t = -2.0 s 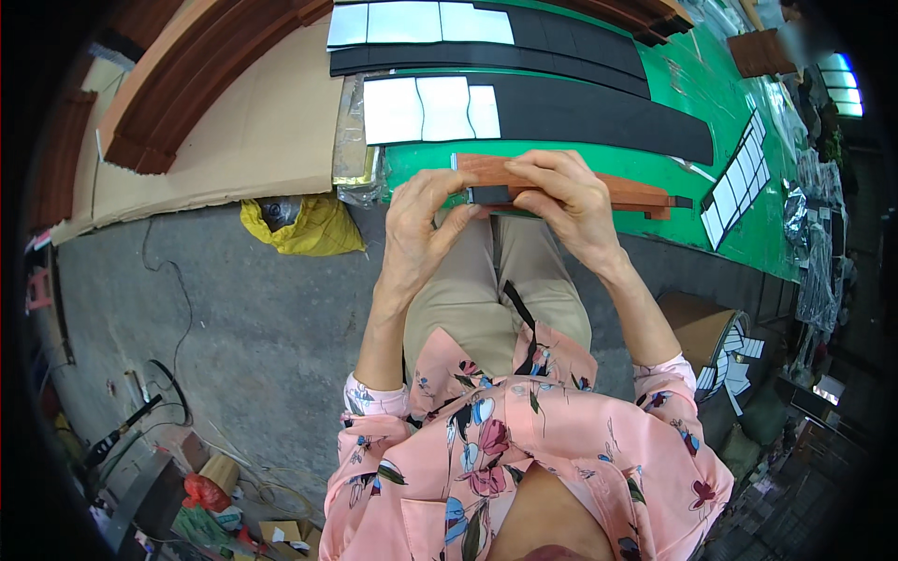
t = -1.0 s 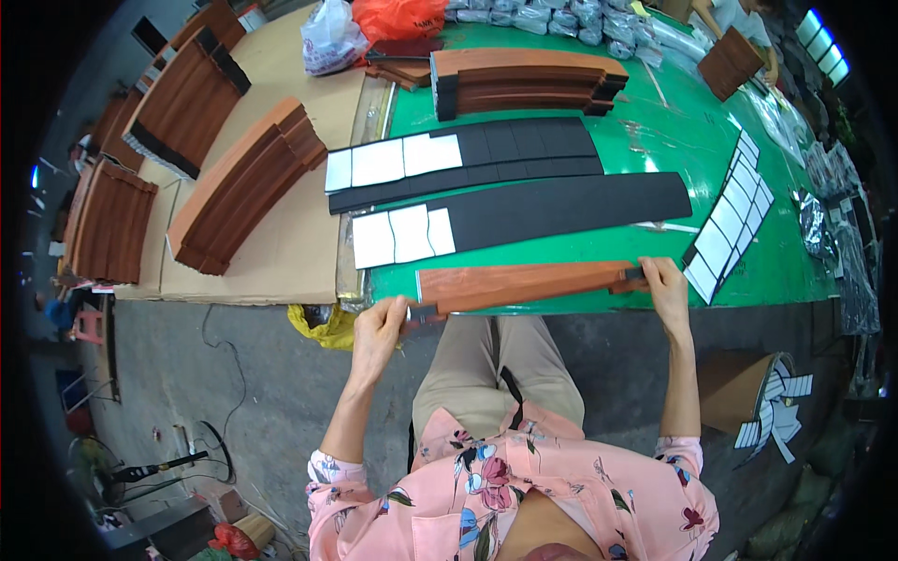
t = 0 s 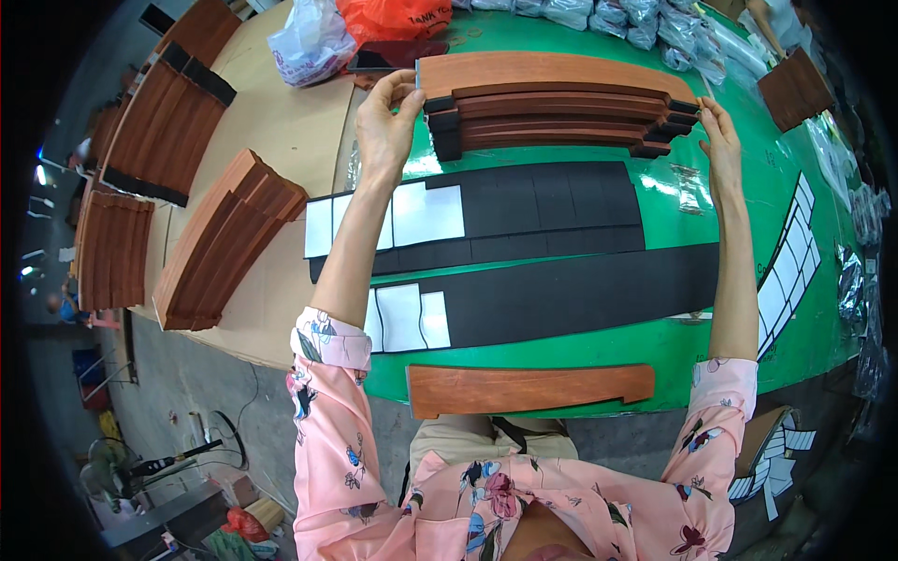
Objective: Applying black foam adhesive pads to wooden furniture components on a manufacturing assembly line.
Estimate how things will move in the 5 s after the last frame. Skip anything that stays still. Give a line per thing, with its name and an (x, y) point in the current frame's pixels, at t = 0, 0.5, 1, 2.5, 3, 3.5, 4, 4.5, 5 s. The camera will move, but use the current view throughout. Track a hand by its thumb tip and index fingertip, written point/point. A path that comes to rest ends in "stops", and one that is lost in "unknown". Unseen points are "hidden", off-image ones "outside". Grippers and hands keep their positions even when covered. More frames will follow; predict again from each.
small black foam pad: hidden hidden hidden hidden hidden (364, 296) (402, 273) (418, 238) (427, 193)
small black foam pad: hidden hidden hidden hidden hidden (460, 166) (469, 164) (471, 162) (454, 187)
pre-cut black foam pad sheet with white backing: (470, 208) (470, 208) (470, 208) (470, 208) (470, 208) (460, 202) (468, 201) (470, 211) (466, 226)
left hand: (420, 96)/(412, 78) (364, 144)/(350, 111) (413, 416)/(417, 397) (438, 288)/(439, 281) (432, 283)/(435, 269) (352, 294)/(367, 283) (380, 272)/(400, 260) (406, 235)/(421, 229) (412, 190)/(428, 185)
right hand: (706, 108)/(700, 98) (749, 144)/(769, 134) (646, 385)/(659, 345) (461, 191)/(457, 179) (461, 182)/(460, 179) (463, 157)/(465, 157) (471, 159)/(475, 160) (477, 152)/(477, 158) (464, 190)/(461, 180)

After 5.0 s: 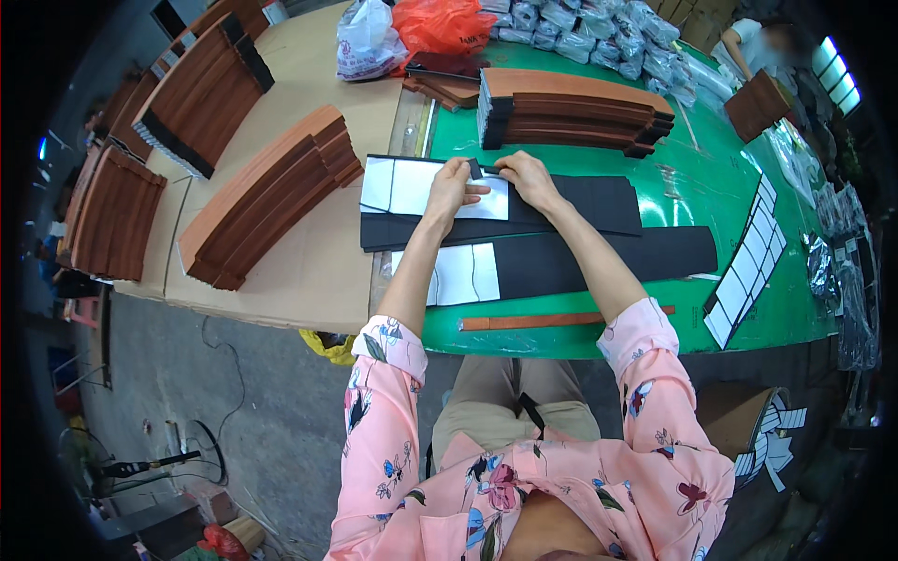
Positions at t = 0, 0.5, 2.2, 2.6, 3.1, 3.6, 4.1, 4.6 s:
small black foam pad: (474, 170) (475, 180) (569, 366) hidden hidden hidden hidden hidden
small black foam pad: (491, 171) (492, 172) (629, 358) (673, 355) (683, 319) (673, 308) (668, 307) hidden
left hand: (463, 165)/(474, 165) (467, 172)/(475, 177) (559, 358)/(557, 335) (602, 397)/(607, 376) (637, 349)/(644, 321) stops
right hand: (499, 173)/(497, 166) (502, 174)/(497, 171) (620, 356)/(620, 330) (659, 355)/(654, 336) (671, 327)/(675, 309) (662, 320)/(664, 305) (658, 320)/(660, 304) unknown

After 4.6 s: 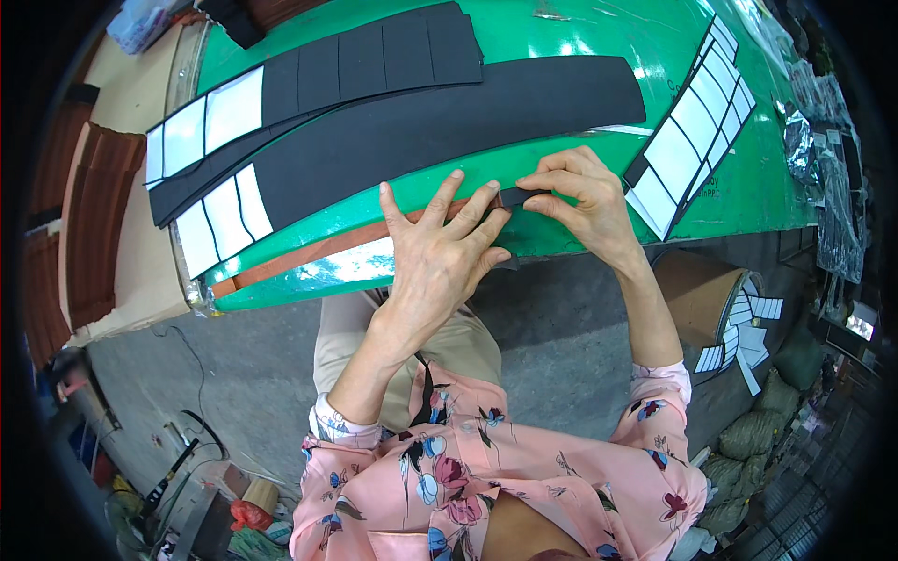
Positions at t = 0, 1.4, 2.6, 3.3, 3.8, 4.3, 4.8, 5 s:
curved reddish wooden board: hidden (360, 195) (386, 191) (388, 194) (406, 193) (406, 193) (413, 202) (426, 204)
small black foam pad: hidden (493, 223) hidden hidden (357, 312) (299, 358) (256, 305) (243, 288)
small black foam pad: hidden (515, 162) hidden (521, 190) (519, 204) stops

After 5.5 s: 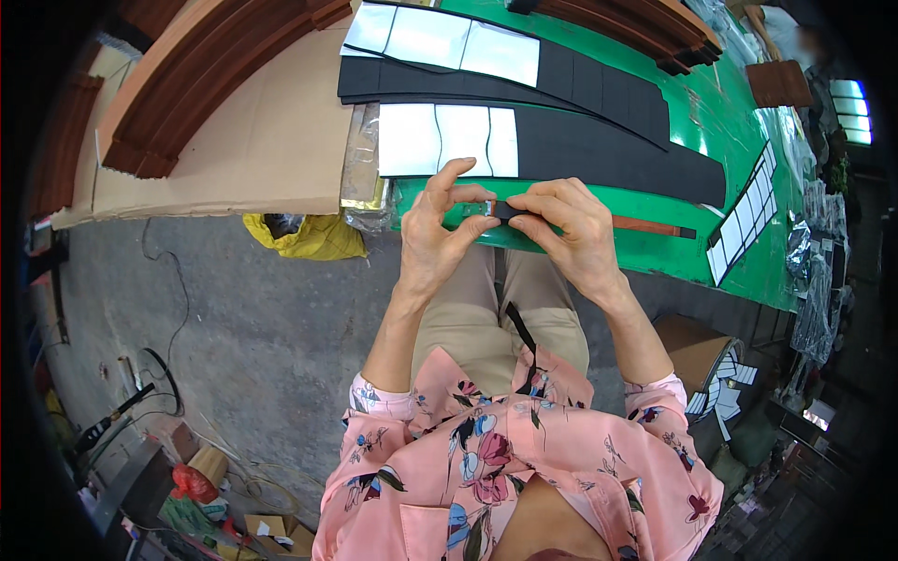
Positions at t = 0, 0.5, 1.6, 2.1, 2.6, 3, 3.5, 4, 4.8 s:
curved reddish wooden board: (596, 220) (597, 219) (600, 220) (594, 210) (556, 200) stops
small black foam pad: (505, 212) (503, 208) (500, 205) (505, 199) (488, 199) (496, 199) (491, 201) (487, 205) (483, 200)
small black foam pad: (688, 233) (688, 232) (690, 233) (687, 231) (654, 216) (640, 209) (648, 211) (651, 212) (657, 208)
left hand: (494, 221)/(467, 160) (490, 220)/(469, 162) (490, 218)/(477, 168) (482, 212)/(498, 195) (485, 207)/(488, 194) (487, 206)/(506, 188) (486, 212)/(501, 191) (494, 217)/(498, 194) (488, 215)/(484, 184)
right hand: (518, 223)/(521, 204) (516, 221)/(517, 200) (516, 217)/(515, 196) (545, 228)/(544, 206) (693, 231)/(698, 217) (670, 232)/(677, 215) (673, 232)/(680, 219) stops

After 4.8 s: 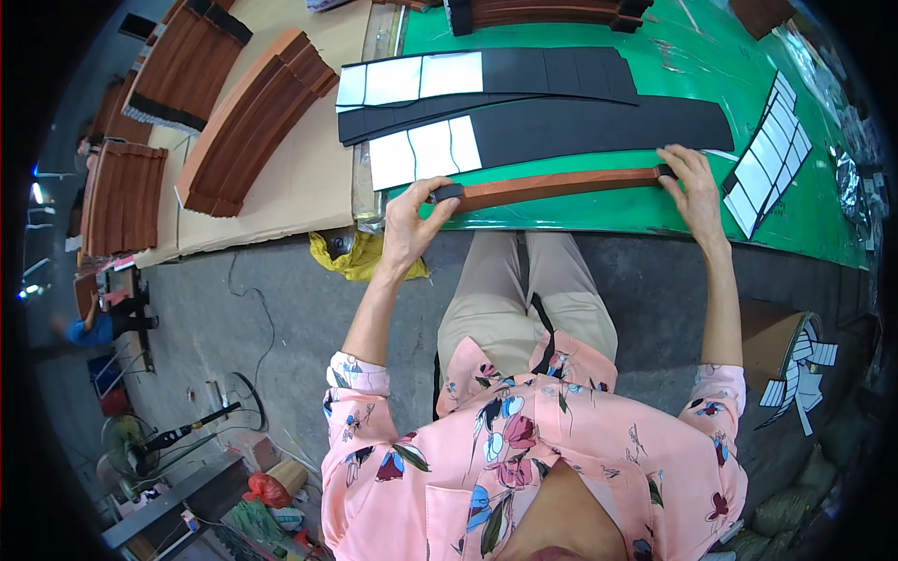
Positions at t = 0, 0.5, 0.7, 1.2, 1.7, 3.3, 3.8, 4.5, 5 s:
curved reddish wooden board: (553, 184) (552, 184) (546, 184) (531, 190) (518, 196) (516, 199) (518, 199) (552, 190) (584, 177)
right hand: (663, 178)/(662, 159) (479, 196)/(478, 180) (474, 198)/(473, 179) (473, 193)/(470, 180) (471, 189)/(471, 187) (474, 192)/(477, 188) (482, 198)/(468, 180) (599, 190)/(590, 180) (674, 195)/(662, 168)

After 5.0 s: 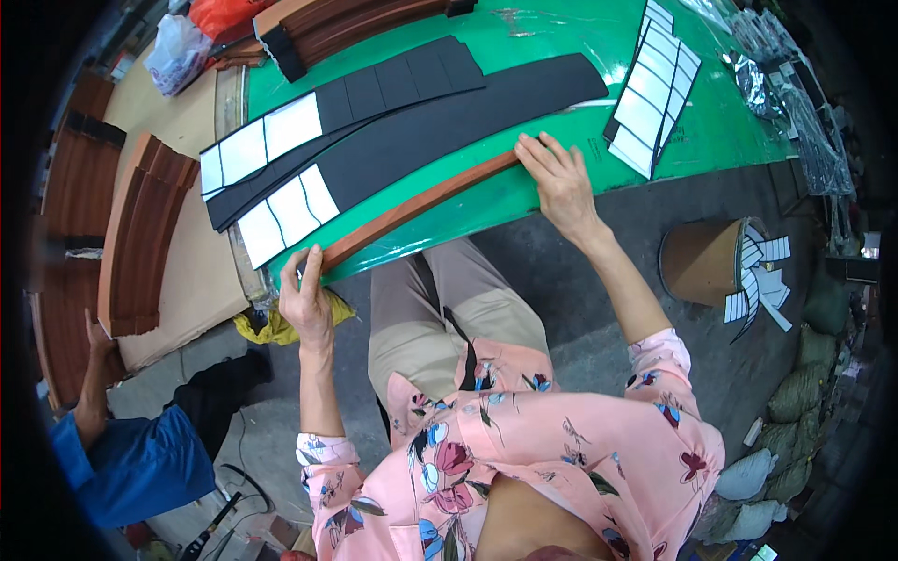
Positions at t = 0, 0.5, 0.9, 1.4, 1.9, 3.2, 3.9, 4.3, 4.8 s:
curved reddish wooden board: (421, 201) (421, 210) (383, 106) outside outside outside stops
left hand: (315, 272)/(319, 249) (292, 273)/(303, 269) (259, 206)/(241, 184) (251, 39)/(244, 33) (266, 39)/(261, 38) (338, 315)/(336, 302) (349, 355)/(348, 345) (327, 343)/(328, 329) (313, 266)/(310, 247)
right hand: (544, 171)/(521, 149) (553, 138)/(542, 141) (569, 92)/(561, 77) outside outside (568, 109)/(576, 88) (526, 145)/(528, 130) (540, 157)/(533, 145) (518, 134)/(514, 122)

